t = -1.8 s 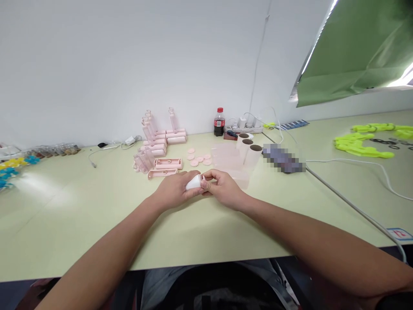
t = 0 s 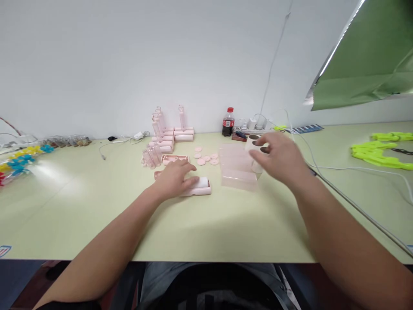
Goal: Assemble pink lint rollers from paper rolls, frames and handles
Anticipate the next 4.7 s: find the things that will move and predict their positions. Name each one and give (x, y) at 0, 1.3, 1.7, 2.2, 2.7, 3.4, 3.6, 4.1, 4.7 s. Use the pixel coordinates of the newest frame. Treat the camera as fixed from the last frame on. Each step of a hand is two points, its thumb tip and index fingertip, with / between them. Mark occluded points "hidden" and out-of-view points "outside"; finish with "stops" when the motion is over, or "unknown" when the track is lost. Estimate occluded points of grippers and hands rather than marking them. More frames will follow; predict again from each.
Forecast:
clear pink handle tube: hidden (165, 149) (217, 181) (219, 184) (233, 181) (212, 186) (212, 187) (215, 183) (218, 176)
pink cap with heart loop: hidden hidden hidden hidden (141, 157) (203, 183) (203, 184) (206, 180) (245, 173)
left hand: (197, 178)/(195, 173) (151, 137)/(154, 151) (164, 147)/(167, 154) (147, 158)/(144, 156) (143, 156)/(138, 158) (207, 183)/(197, 188) (209, 183)/(196, 193) (207, 180)/(197, 187) (204, 179)/(196, 179)
right hand: (249, 155)/(253, 150) (211, 189)/(207, 165) (213, 190)/(204, 180) (214, 191)/(205, 177) (219, 184)/(219, 179) (208, 193)/(210, 192) (209, 194)/(211, 193) (208, 188)/(218, 191) (223, 175)/(230, 174)

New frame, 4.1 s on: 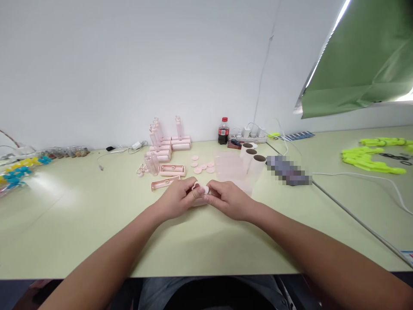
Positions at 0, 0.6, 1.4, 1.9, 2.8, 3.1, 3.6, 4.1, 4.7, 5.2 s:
pink roller head with white roll: (199, 201) (188, 189) (187, 181) (187, 181) (198, 183) (207, 162) (197, 146) (206, 153) (201, 148) (209, 158)
clear pink handle tube: (210, 191) (213, 184) (216, 179) (216, 180) (223, 186) (197, 196) (192, 173) (191, 176) (188, 172) (192, 179)
pink cap with heart loop: (201, 188) (239, 180) (244, 176) (243, 178) (250, 190) (192, 219) (186, 193) (181, 194) (176, 191) (179, 197)
translucent pink roller cover: (237, 182) (237, 182) (237, 182) (237, 182) (237, 182) (237, 182) (226, 183) (235, 177) (231, 217) (252, 159)
left hand: (203, 189)/(193, 196) (200, 188)/(193, 187) (189, 171)/(193, 178) (194, 178)/(193, 176) (184, 167)/(188, 172) (192, 173)/(195, 175) (191, 171)/(190, 184) (189, 173)/(193, 181) (185, 169)/(192, 176) (192, 179)/(194, 185)
right hand: (204, 196)/(214, 199) (217, 183)/(225, 182) (223, 177)/(222, 175) (218, 177)/(221, 177) (209, 194)/(205, 181) (209, 202)/(195, 178) (225, 186)/(217, 179) (237, 174)/(230, 163) (238, 225)/(219, 204) (251, 155)/(265, 141)

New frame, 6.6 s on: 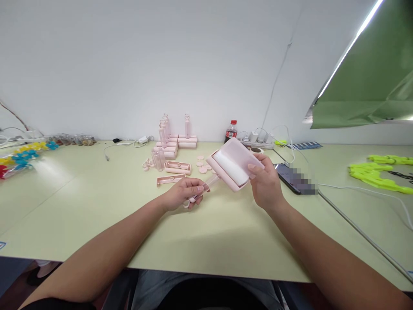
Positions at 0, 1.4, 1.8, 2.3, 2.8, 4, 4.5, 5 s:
pink roller head with white roll: (227, 170) (203, 154) (190, 145) stops
clear pink handle tube: (205, 187) (196, 138) (189, 135) (189, 131) stops
pink cap with heart loop: (189, 201) hidden (188, 118) stops
translucent pink roller cover: (239, 160) (203, 160) (190, 150) stops
white paper roll: (267, 169) (267, 169) (267, 169) (267, 169) (267, 169) (269, 161) (223, 195) (225, 195)
round pink end cap: hidden hidden hidden hidden hidden (211, 170) (208, 176) (219, 179)
left hand: (206, 188)/(207, 193) (196, 127)/(193, 132) (194, 126)/(189, 128) (192, 125)/(183, 126) (176, 143)/(174, 145) (207, 173)/(209, 173) (212, 173)/(207, 176) (217, 180)/(215, 179)
right hand: (249, 164)/(250, 156) (223, 173)/(219, 172) (213, 185)/(210, 180) (211, 189)/(207, 185) (241, 168)/(242, 167) (260, 162)/(264, 153) (218, 192)/(216, 182) (218, 190)/(215, 181)

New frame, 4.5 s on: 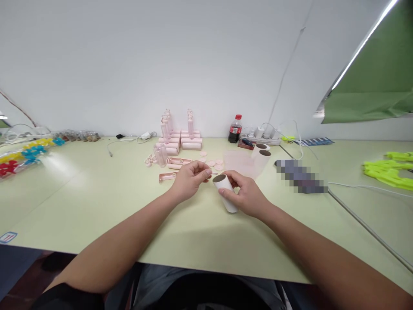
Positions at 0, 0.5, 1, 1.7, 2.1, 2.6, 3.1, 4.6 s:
white paper roll: (225, 193) (228, 193) (229, 196) (236, 185) (234, 184) (236, 176) (229, 172) (227, 173)
round pink end cap: (210, 173) (221, 176) (223, 176) hidden hidden (243, 162) (247, 171) (245, 172)
round pink end cap: hidden hidden hidden (215, 180) (209, 184) (212, 183) (229, 193) (209, 171)
left hand: (214, 170)/(209, 173) (220, 177)/(218, 176) (217, 176)/(219, 180) (212, 184)/(212, 187) (209, 183)/(209, 185) (214, 176)/(209, 183) (207, 178)/(206, 179) (214, 177)/(206, 168)
right hand: (221, 189)/(219, 180) (220, 187)/(218, 179) (223, 185)/(220, 175) (231, 174)/(230, 172) (231, 172)/(229, 172) (239, 165)/(239, 166) (236, 173)/(238, 166) (235, 170)/(233, 167)

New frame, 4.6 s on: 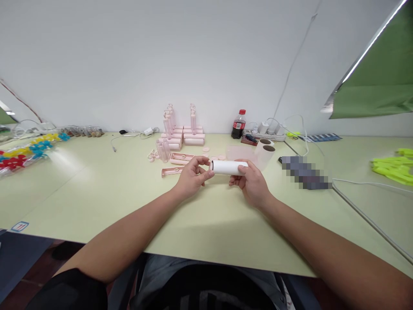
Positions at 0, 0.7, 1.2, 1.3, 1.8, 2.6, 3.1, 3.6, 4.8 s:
white paper roll: (229, 167) (225, 172) (217, 175) (218, 176) (219, 177) (220, 176) (224, 174) (224, 173) (212, 186)
round pink end cap: (211, 166) (210, 167) (215, 161) (217, 161) (220, 161) (221, 159) (227, 157) (228, 157) hidden
pink roller frame: (172, 171) (172, 171) (172, 171) (172, 171) (172, 171) (172, 171) (183, 169) (188, 178) (206, 184)
left hand: (216, 172)/(208, 163) (215, 171)/(208, 165) (219, 176)/(213, 156) (221, 180)/(214, 155) (224, 184)/(217, 158) (221, 184)/(218, 160) (184, 169)/(181, 172) (197, 170)/(194, 171) (214, 164)/(210, 164)
right hand: (238, 165)/(235, 163) (232, 169)/(228, 168) (214, 191)/(210, 171) (215, 191)/(212, 167) (217, 191)/(222, 157) (219, 189)/(223, 158) (222, 182)/(229, 158) (222, 179)/(229, 158) (210, 193)/(216, 166)

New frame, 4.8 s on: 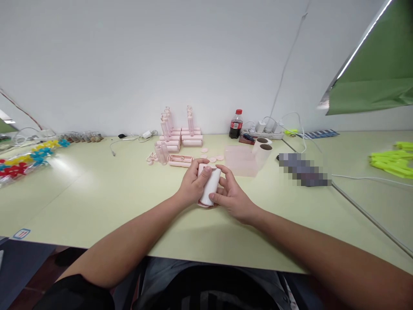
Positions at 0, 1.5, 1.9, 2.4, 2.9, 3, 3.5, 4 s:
white paper roll: (210, 186) (214, 194) (214, 195) (213, 194) (212, 195) (211, 195) (213, 194) (215, 193)
pink roller frame: (203, 185) (212, 180) stops
left hand: (211, 165)/(208, 165) (215, 180)/(216, 173) (214, 180)/(214, 173) (214, 180)/(214, 173) (212, 181)/(216, 177) (212, 181)/(217, 177) (215, 181)/(219, 174) (216, 183)/(220, 172)
right hand: (209, 193)/(214, 166) (220, 172)/(201, 186) (219, 173)/(201, 187) (219, 177)/(202, 186) stops

